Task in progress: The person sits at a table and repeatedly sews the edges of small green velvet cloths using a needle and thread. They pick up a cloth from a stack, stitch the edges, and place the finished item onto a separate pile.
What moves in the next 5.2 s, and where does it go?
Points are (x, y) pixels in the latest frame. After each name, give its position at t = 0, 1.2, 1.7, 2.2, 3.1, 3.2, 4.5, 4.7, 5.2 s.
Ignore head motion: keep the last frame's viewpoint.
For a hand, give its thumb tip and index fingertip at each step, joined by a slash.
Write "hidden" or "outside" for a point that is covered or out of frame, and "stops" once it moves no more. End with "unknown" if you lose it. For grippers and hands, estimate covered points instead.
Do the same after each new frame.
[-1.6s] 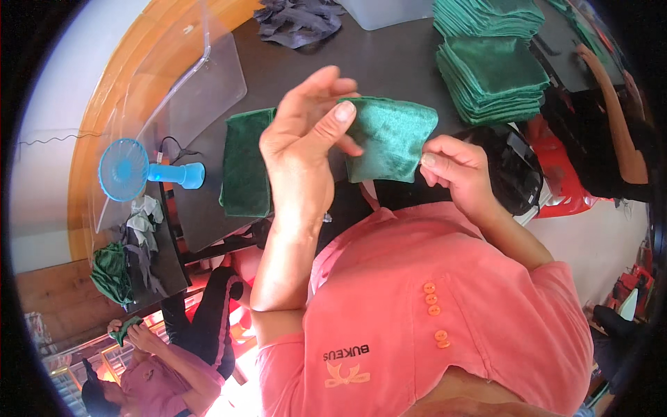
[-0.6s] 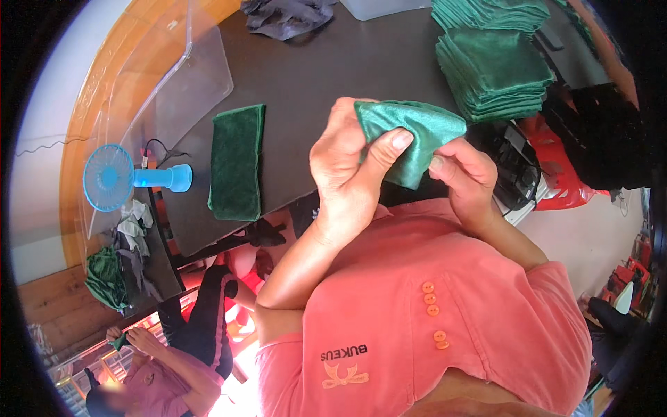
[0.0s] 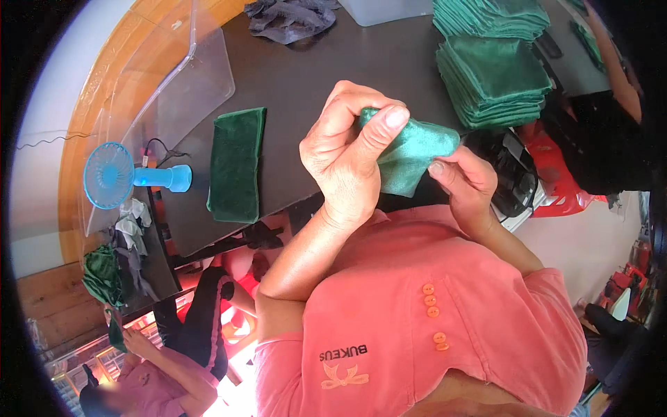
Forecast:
left hand: (406, 112)/(396, 113) (370, 102)/(374, 107) (380, 119)/(377, 95) (379, 121)/(379, 97) (395, 119)/(389, 108) (395, 117)/(388, 105) (399, 125)/(392, 114) (394, 117)/(391, 108) (403, 121)/(396, 118)
right hand: (432, 168)/(433, 162) (439, 170)/(437, 176) (442, 166)/(440, 169) (443, 165)/(442, 168) (439, 168)/(440, 167) (433, 177)/(432, 185) (440, 176)/(438, 179) (437, 176)/(433, 182) (443, 176)/(437, 187)

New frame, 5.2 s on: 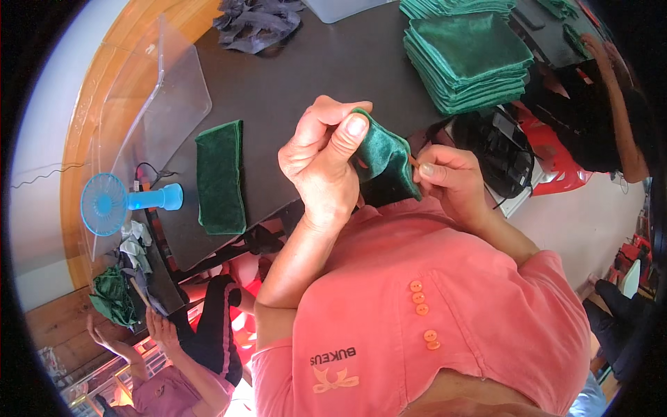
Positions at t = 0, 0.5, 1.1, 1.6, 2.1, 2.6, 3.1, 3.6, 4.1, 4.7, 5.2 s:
green velvet cloth: (386, 158) (386, 158) (388, 167) (398, 161) (453, 155) (477, 36) (470, 50) (473, 53) (474, 55) (472, 65) (471, 45)
thin brown wooden stick: (414, 162) (402, 166) (405, 166) (452, 123) (551, 121) (532, 17) (525, 23) (513, 15) (508, 12) (475, 42) (409, 97)
left hand: (366, 118)/(359, 115) (374, 114)/(371, 123) (379, 123)/(371, 131) (383, 144)/(376, 135) (401, 129)/(391, 132) (428, 14)/(423, 31) (416, 28)/(402, 35) (444, 90)/(458, 73) (446, 89)/(451, 74) (445, 90)/(442, 68) (303, 141)/(290, 131)
right hand: (423, 167)/(420, 178) (416, 164)/(419, 185) (418, 164)/(421, 186) (434, 186)/(429, 145) (510, 152)/(510, 142) (511, 20)/(525, 28) (504, 28)/(514, 32) (494, 24)/(500, 26) (496, 24)/(504, 25) (494, 51)/(486, 35) (531, 67)/(519, 66)

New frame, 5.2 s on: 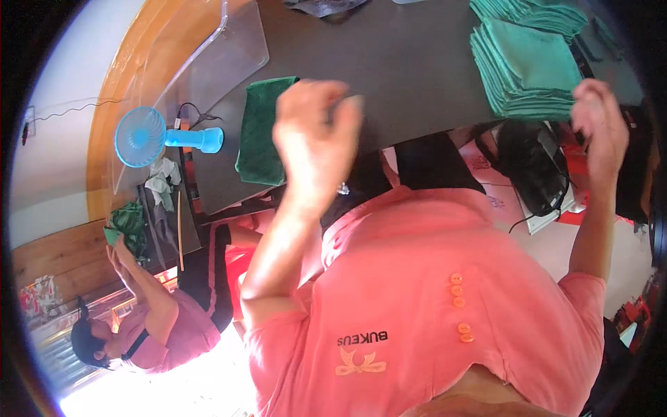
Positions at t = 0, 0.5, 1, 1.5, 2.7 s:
green velvet cloth: (262, 130) (279, 114) (305, 117) (306, 117) (363, 142)
thin brown wooden stick: (462, 89) (357, 154) (350, 149) (346, 154) (413, 148)
left hand: (354, 108)/(343, 96) (283, 140)/(283, 137) (302, 139)/(303, 135) (297, 130)/(298, 128) (366, 111)/(353, 85)
right hand: (581, 90)/(571, 87) (380, 172)/(387, 193) (367, 164)/(373, 187) (369, 171)/(377, 194) (421, 158)/(410, 167)

